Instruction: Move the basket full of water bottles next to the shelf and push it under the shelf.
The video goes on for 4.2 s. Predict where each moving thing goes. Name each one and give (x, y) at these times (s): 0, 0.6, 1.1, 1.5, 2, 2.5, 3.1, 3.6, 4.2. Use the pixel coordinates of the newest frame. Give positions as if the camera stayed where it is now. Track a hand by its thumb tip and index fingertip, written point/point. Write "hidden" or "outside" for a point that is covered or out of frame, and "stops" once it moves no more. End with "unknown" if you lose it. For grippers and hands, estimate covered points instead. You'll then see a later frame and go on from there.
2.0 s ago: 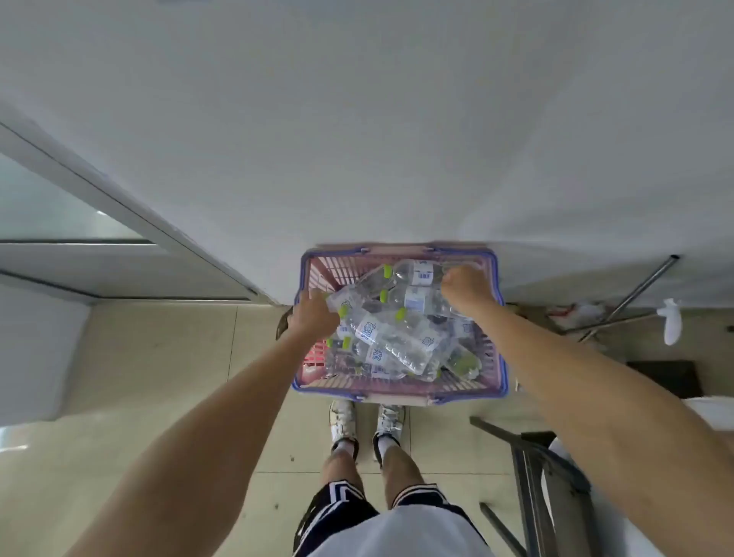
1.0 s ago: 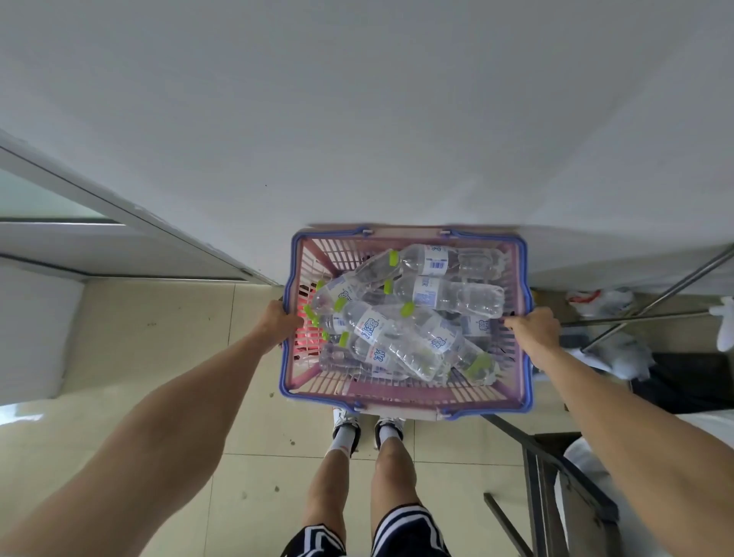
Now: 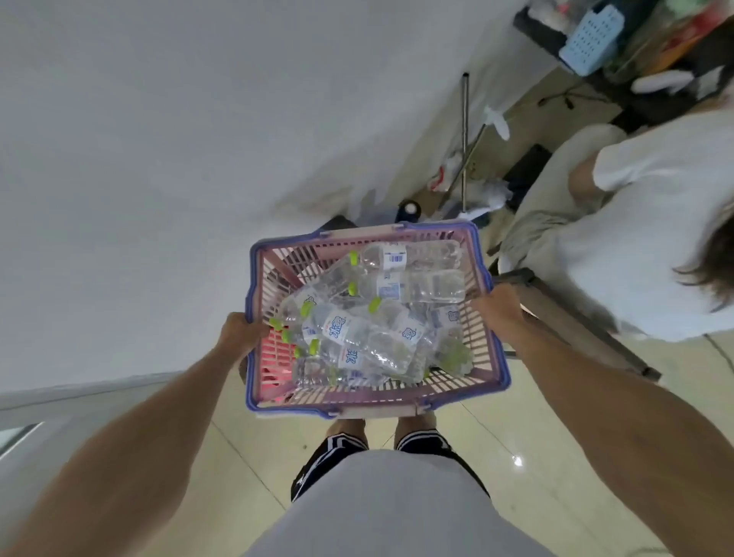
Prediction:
pink basket with blue rim: (376, 322) (457, 423) outside outside outside outside outside outside outside
clear water bottle with lime cap: (361, 336) (438, 424) outside outside outside outside outside outside outside
clear water bottle with lime cap: (411, 286) (524, 435) outside outside outside outside outside outside outside
clear water bottle with lime cap: (319, 289) (448, 356) (612, 510) outside outside outside outside outside outside
clear water bottle with lime cap: (420, 335) (479, 471) outside outside outside outside outside outside outside
clear water bottle with lime cap: (358, 361) (419, 438) outside outside outside outside outside outside outside
clear water bottle with lime cap: (408, 255) (546, 411) outside outside outside outside outside outside outside
left hand: (266, 336)/(261, 335) (371, 341)/(369, 339) (536, 447)/(531, 436) (665, 499)/(657, 488) outside outside outside outside outside
right hand: (476, 300)/(489, 307) (551, 509)/(556, 518) outside outside outside outside outside outside outside

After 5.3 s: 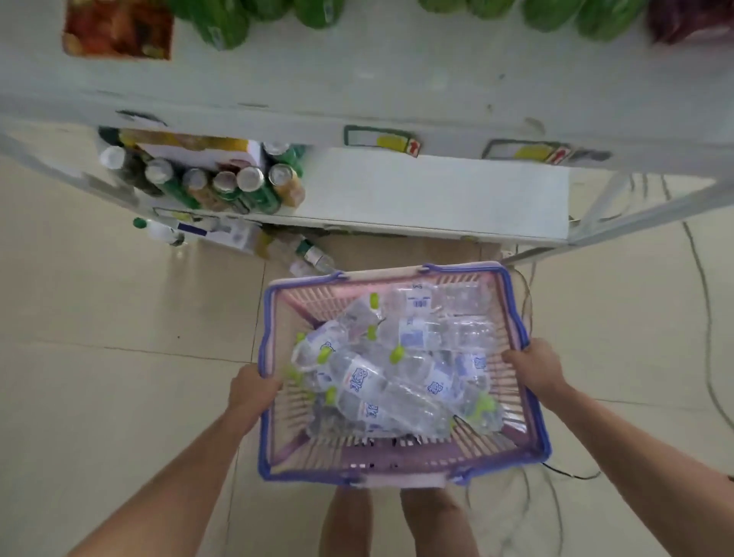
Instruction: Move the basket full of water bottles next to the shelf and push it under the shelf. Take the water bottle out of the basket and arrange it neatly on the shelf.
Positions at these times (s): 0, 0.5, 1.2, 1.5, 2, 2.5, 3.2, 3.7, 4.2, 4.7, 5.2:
pink basket with blue rim: (399, 373) (422, 341) (444, 289) stops
clear water bottle with lime cap: (384, 393) (407, 350) (434, 299) (439, 289) (438, 290) (438, 290) (439, 294) (421, 293) (432, 291) (412, 161) (402, 140)
clear water bottle with lime cap: (434, 334) (447, 321) (472, 275) (473, 261) (468, 261) (472, 261) (473, 264) (469, 272) (482, 235) (466, 173) (432, 146)
clear water bottle with lime cap: (336, 331) (381, 306) (410, 258) stops
clear water bottle with lime cap: (447, 388) (448, 356) (469, 308) (473, 294) stops
clear water bottle with lime cap: (381, 415) (402, 368) (425, 311) (428, 301) (435, 299) stops
clear water bottle with lime cap: (432, 300) (450, 298) (476, 254) (477, 241) stops
left hand: (282, 384)/(274, 384) (340, 330)/(332, 329) (370, 275)/(367, 274) (372, 267)/(365, 265) (393, 250)/(367, 233) (454, 276)/(434, 283) (452, 281)/(437, 288) (429, 281)/(419, 284) (446, 282)/(433, 281) (432, 158)/(415, 157) (416, 151)/(390, 136)
right hand: (505, 361)/(511, 370) (490, 345)/(495, 353) (508, 297)/(516, 295) (511, 281)/(519, 282) (462, 274)/(482, 250) (461, 254)/(471, 244) (474, 264)/(474, 239) (469, 288)/(468, 263) (480, 252)/(484, 228) (449, 180)/(464, 169) (418, 166)/(438, 136)

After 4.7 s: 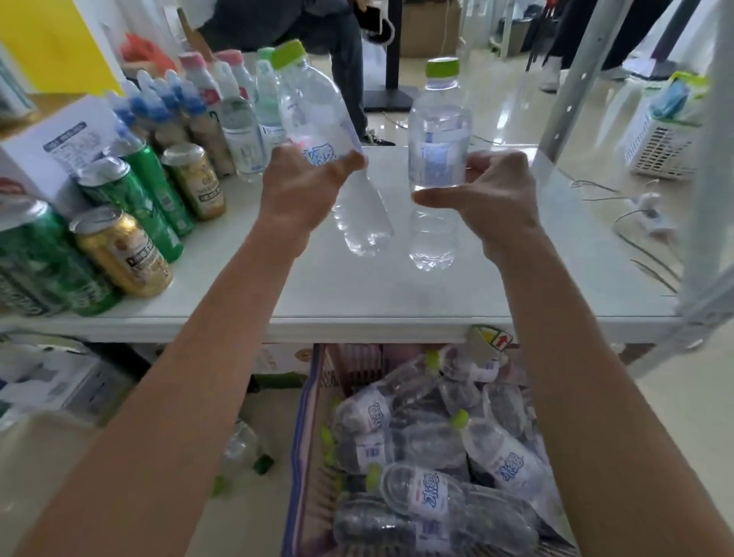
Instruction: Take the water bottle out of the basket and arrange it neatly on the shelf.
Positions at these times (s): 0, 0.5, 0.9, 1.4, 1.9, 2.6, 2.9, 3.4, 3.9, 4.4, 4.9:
clear water bottle with lime cap: (438, 167) (375, 165) (368, 153) stops
clear water bottle with lime cap: (384, 396) (384, 396) (384, 396) (384, 396) (384, 396) (401, 393) (408, 398) (393, 398) (401, 391) (452, 391) (437, 178)
clear water bottle with lime cap: (514, 473) (514, 473) (514, 473) (514, 473) (514, 473) (522, 473) (525, 472) (514, 458) (483, 434) (568, 256) (510, 181)
left hand: (368, 150)/(340, 163) (349, 176)/(308, 170) (342, 211)/(309, 188) (334, 219)/(299, 185) (347, 300)/(345, 295) (394, 435)/(389, 385) (400, 422)/(388, 379) (410, 402)/(396, 347) (423, 401)/(404, 339) (474, 417)/(450, 329) (473, 200)/(427, 136)
right hand: (411, 196)/(434, 175) (358, 204)/(385, 166) (363, 205)/(381, 200) (370, 215)/(378, 187) (379, 264)/(383, 274) (513, 492)/(513, 456) (505, 489)/(507, 431) (498, 483)/(494, 426) (495, 472)/(450, 408) (565, 294)/(532, 249) (482, 209)/(497, 156)

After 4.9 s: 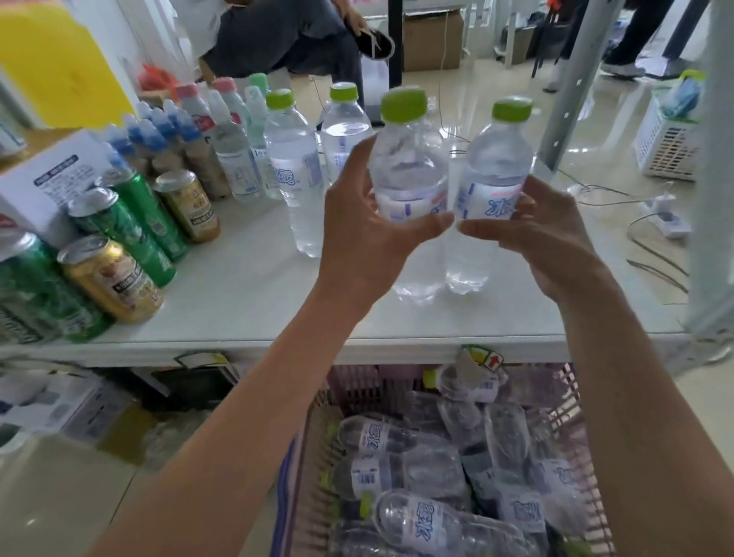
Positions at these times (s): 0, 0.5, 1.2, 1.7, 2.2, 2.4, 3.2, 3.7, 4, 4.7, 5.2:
clear water bottle with lime cap: (411, 198) (412, 189) (399, 172) stops
clear water bottle with lime cap: (487, 198) (471, 189) (450, 180) (446, 173) stops
clear water bottle with lime cap: (396, 473) (396, 473) (396, 473) (396, 473) (396, 473) (396, 473) (392, 464) (399, 479) (387, 446) (513, 221) (520, 188)
clear water bottle with lime cap: (447, 528) (447, 528) (447, 528) (447, 528) (447, 528) (447, 528) (446, 526) (495, 406) (517, 277) (577, 183) (589, 188)
left hand: (447, 219)/(398, 155) (439, 209)/(381, 152) (402, 252)/(386, 262) (391, 251)/(385, 258) (417, 395)/(402, 405) (369, 458)/(374, 453) (410, 446)/(407, 460) (419, 471)/(408, 460) (437, 437)/(403, 441) (559, 267)/(514, 198) (550, 219)/(510, 169)
right hand: (462, 227)/(477, 171) (445, 239)/(472, 187) (433, 240)/(465, 226) (431, 241)/(453, 214) (433, 360)/(440, 375) (453, 515)/(463, 494) outside/(464, 509) (493, 441)/(481, 409) (529, 301)/(509, 282) (552, 201)/(563, 191) (564, 206)/(573, 195)

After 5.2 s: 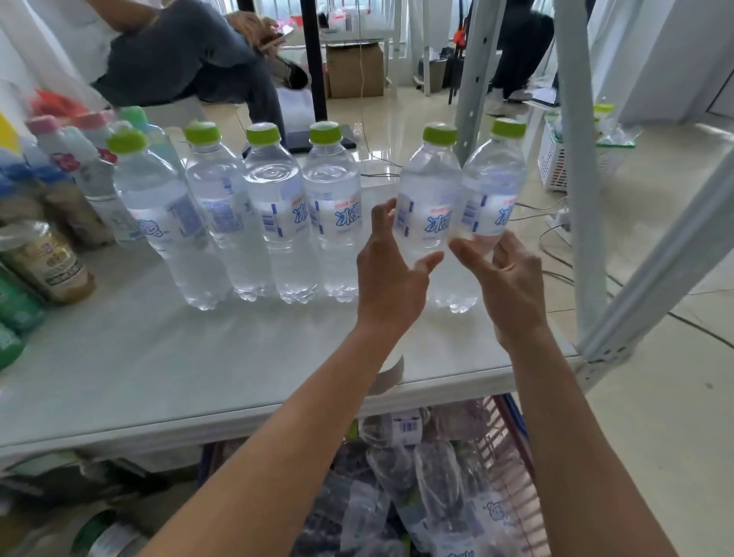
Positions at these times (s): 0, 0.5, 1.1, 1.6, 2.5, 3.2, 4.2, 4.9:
clear water bottle with lime cap: (424, 218) (410, 214) (394, 222) stops
clear water bottle with lime cap: (484, 216) (468, 217) (450, 213) (446, 222) stops
clear water bottle with lime cap: (344, 501) (344, 501) (344, 501) (344, 501) (316, 490) (308, 476) hidden (134, 285)
clear water bottle with lime cap: (447, 503) (447, 503) (447, 503) (447, 503) (447, 539) (448, 539) (320, 254) (245, 264)
left hand: (443, 255)/(399, 207) (415, 290)/(382, 243) (386, 296)/(370, 273) (356, 319)/(357, 304) (340, 514)/(323, 527) (344, 495)/(331, 492) unknown
right hand: (452, 242)/(463, 229) (438, 255)/(458, 221) (421, 251)/(443, 217) (414, 258)/(431, 246) (462, 523)/(420, 497) (461, 533)/(413, 518) (325, 323)/(304, 276) (202, 290)/(260, 280)

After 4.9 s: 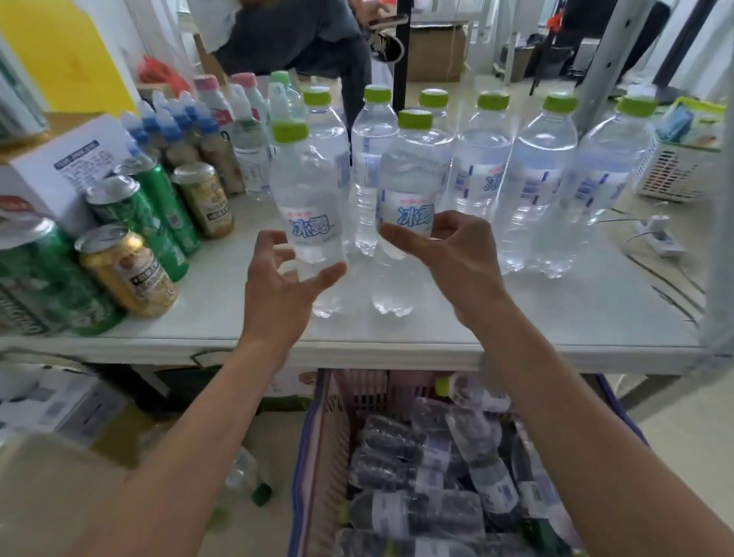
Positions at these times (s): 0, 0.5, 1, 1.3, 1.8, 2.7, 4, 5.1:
clear water bottle with lime cap: (310, 221) (323, 205) (318, 198) stops
clear water bottle with lime cap: (407, 214) (387, 206) (378, 196) stops
clear water bottle with lime cap: (487, 394) (487, 394) (487, 394) (487, 394) (487, 394) (487, 394) (415, 473) (438, 240)
clear water bottle with lime cap: (484, 465) (484, 465) (484, 465) (484, 465) (482, 462) (502, 462) (498, 449) (592, 248)
left hand: (349, 263)/(303, 238) (351, 248)/(314, 217) (348, 263)/(322, 244) (347, 312)/(329, 301) (436, 490)/(437, 501) (445, 427)/(447, 454) (445, 461)/(428, 447) (470, 247)/(437, 201)
right hand: (380, 229)/(407, 232) (377, 264)/(394, 239) (373, 257)/(393, 230) (408, 350)/(416, 360) (488, 484)/(504, 468) (514, 492)/(487, 418) (508, 466)/(479, 424) (600, 314)/(579, 221)

